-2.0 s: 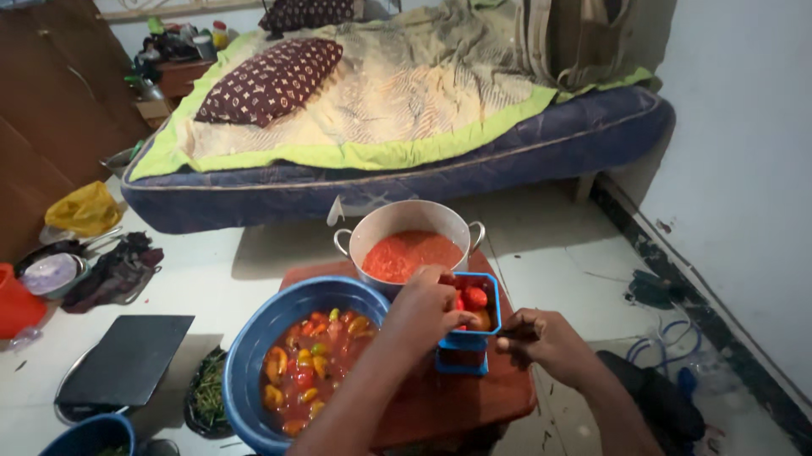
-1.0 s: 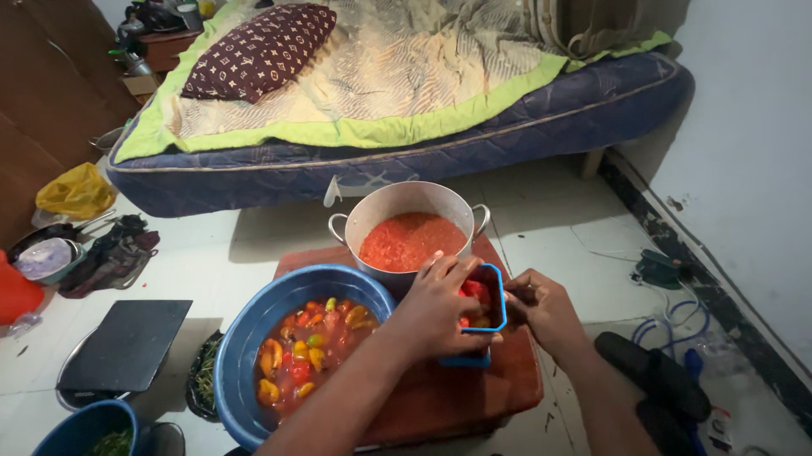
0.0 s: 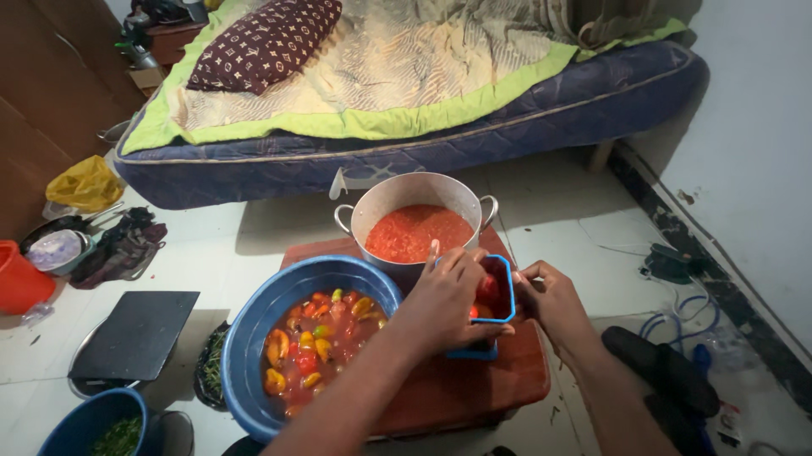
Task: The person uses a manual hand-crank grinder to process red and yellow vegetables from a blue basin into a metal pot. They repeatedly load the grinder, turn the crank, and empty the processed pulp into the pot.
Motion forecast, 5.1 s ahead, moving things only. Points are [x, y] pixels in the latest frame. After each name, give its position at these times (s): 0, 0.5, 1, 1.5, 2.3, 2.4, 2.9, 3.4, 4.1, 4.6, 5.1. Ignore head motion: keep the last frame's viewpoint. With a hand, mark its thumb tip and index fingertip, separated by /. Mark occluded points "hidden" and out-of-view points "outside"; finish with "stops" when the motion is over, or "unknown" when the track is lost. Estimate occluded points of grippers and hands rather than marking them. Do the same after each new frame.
left hand: [511, 337]/[483, 274] [510, 337]/[473, 306] [512, 337]/[478, 306] [515, 340]/[478, 303] [516, 342]/[495, 285] [515, 341]/[479, 303] [514, 343]/[479, 311] [512, 334]/[472, 280] [505, 335]/[471, 307] [504, 339]/[484, 282] [497, 333]/[471, 296]
right hand: [515, 275]/[515, 286] [522, 319]/[522, 335] [507, 307]/[503, 316] [514, 277]/[512, 281] [509, 287]/[505, 288] [506, 311]/[501, 311] [521, 296]/[517, 301] [509, 330]/[509, 340] [506, 331]/[506, 340] [517, 274]/[518, 285] [517, 309]/[518, 323]

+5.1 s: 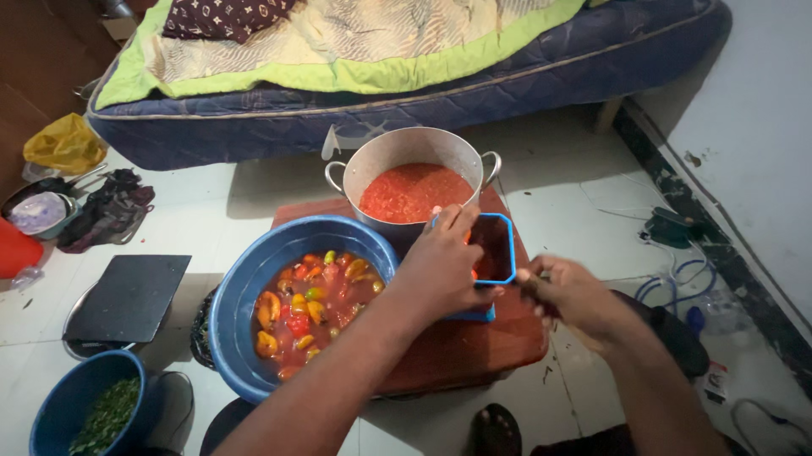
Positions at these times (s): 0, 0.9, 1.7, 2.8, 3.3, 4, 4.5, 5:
left hand: [499, 299]/[472, 261] [501, 302]/[469, 275] [503, 305]/[482, 272] [502, 297]/[488, 267] [502, 300]/[480, 273] [503, 304]/[482, 276] [496, 299]/[482, 273] [498, 293]/[501, 242]
right hand: [520, 274]/[520, 289] [525, 243]/[521, 255] [532, 241]/[527, 250] [501, 273]/[499, 282] [519, 245]/[514, 241] [527, 242]/[523, 248] [525, 292]/[521, 305] [508, 273]/[505, 280]

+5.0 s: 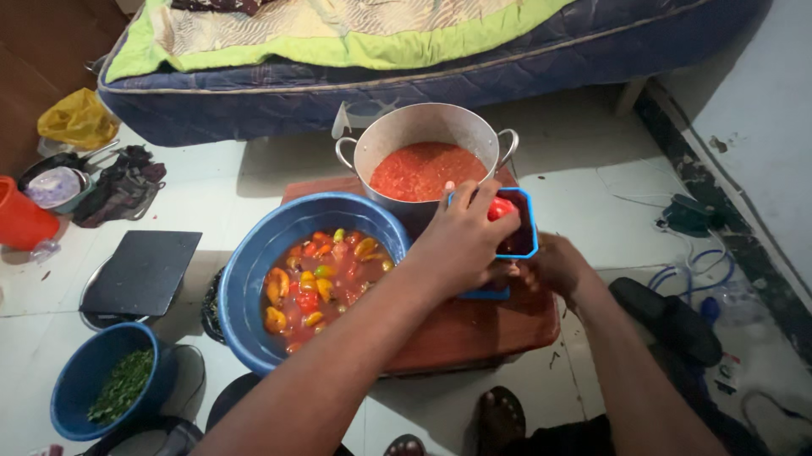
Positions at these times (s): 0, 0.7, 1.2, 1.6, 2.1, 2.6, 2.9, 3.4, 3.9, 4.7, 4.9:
left hand: [508, 272]/[514, 219] [516, 277]/[509, 223] [519, 274]/[491, 250] [518, 275]/[505, 238] [515, 275]/[496, 226] [521, 268]/[490, 244] [510, 268]/[489, 245] [513, 271]/[506, 232] [511, 272]/[492, 248] [514, 271]/[513, 220] [518, 267]/[505, 227]
right hand: [516, 253]/[513, 261] [547, 211]/[547, 225] [532, 272]/[528, 282] [536, 217]/[537, 220] [548, 243]/[547, 243] [520, 265]/[519, 270] [538, 254]/[539, 268] [523, 248]/[522, 250] [542, 212]/[538, 218] [529, 229]/[526, 234] [522, 261]/[518, 270]

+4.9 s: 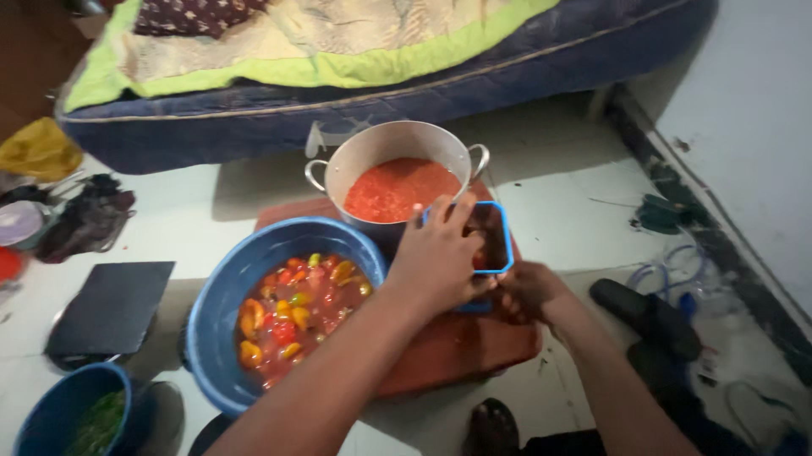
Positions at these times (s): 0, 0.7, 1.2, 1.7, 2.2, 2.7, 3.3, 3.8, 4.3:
left hand: [490, 285]/[474, 246] [485, 294]/[469, 267] [481, 295]/[467, 272] [480, 288]/[474, 257] [481, 290]/[468, 236] [474, 293]/[455, 266] [481, 287]/[475, 251] [473, 289]/[461, 262] [473, 290]/[465, 269]
right hand: [497, 275]/[494, 285] [503, 239]/[503, 250] [511, 263]/[513, 275] [495, 274]/[493, 284] [499, 235]/[498, 240] [508, 263]/[510, 272] [500, 256]/[501, 262] [508, 297]/[513, 300] [511, 270]/[508, 267]

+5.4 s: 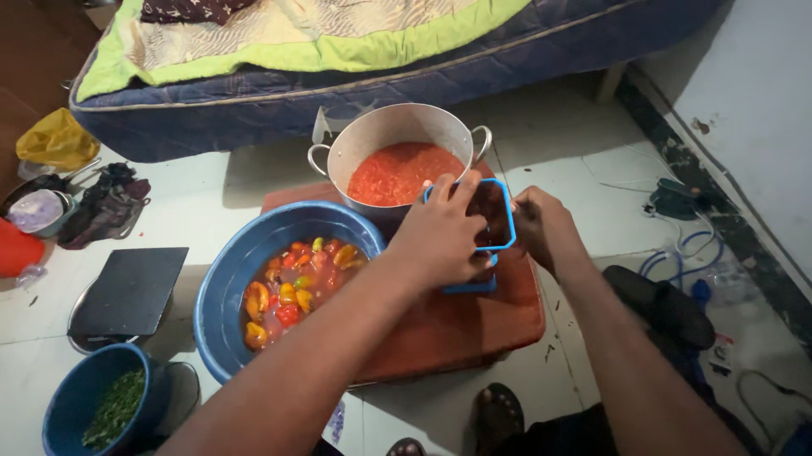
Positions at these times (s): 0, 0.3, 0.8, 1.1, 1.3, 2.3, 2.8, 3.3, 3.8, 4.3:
left hand: [485, 265]/[472, 234] [480, 265]/[468, 238] [480, 271]/[468, 239] [481, 271]/[476, 231] [483, 265]/[487, 234] [485, 281]/[478, 256] [480, 273]/[473, 252] [486, 270]/[477, 238] [490, 273]/[480, 249] [493, 270]/[472, 241]
right hand: [506, 204]/[510, 216] [508, 245]/[507, 248] [513, 261]/[519, 270] [516, 205]/[517, 217] [508, 221]/[513, 230] [522, 221]/[521, 231] [523, 267]/[524, 277] [515, 240]/[512, 245] [530, 213]/[526, 222] [505, 265]/[503, 276]

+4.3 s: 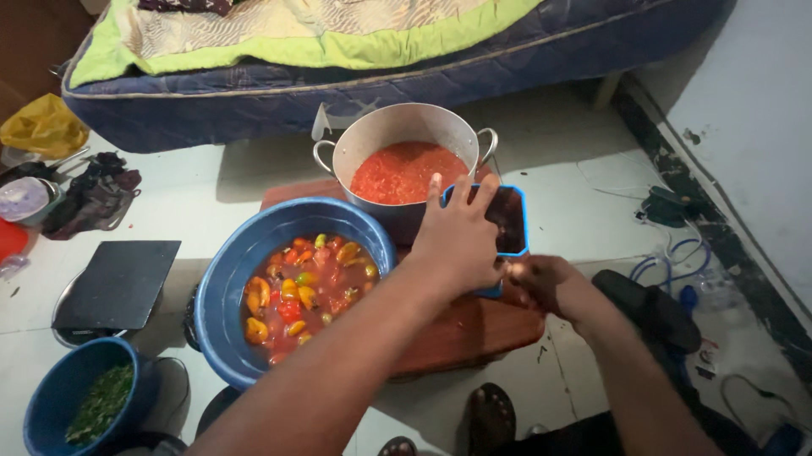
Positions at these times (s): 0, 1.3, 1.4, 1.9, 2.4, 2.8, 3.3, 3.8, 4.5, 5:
blue hand-crank grinder: [500, 239] [483, 233] [482, 232] [485, 236] [487, 236] [493, 237] [497, 241] stops
left hand: [500, 271]/[479, 242] [498, 273]/[450, 215] [506, 282]/[448, 218] [503, 268]/[476, 211] [511, 269]/[477, 202] [520, 273]/[504, 212] [522, 278]/[495, 243] [521, 274]/[483, 243] [525, 276]/[490, 246] [524, 275]/[504, 237]
right hand: [510, 266]/[507, 277] [517, 249]/[524, 268] [513, 248]/[520, 268] [516, 258]/[521, 272] [520, 254]/[525, 271] [521, 253]/[527, 271] [527, 215]/[527, 223] [523, 267]/[520, 283] [518, 267]/[515, 274] [516, 225]/[519, 232]

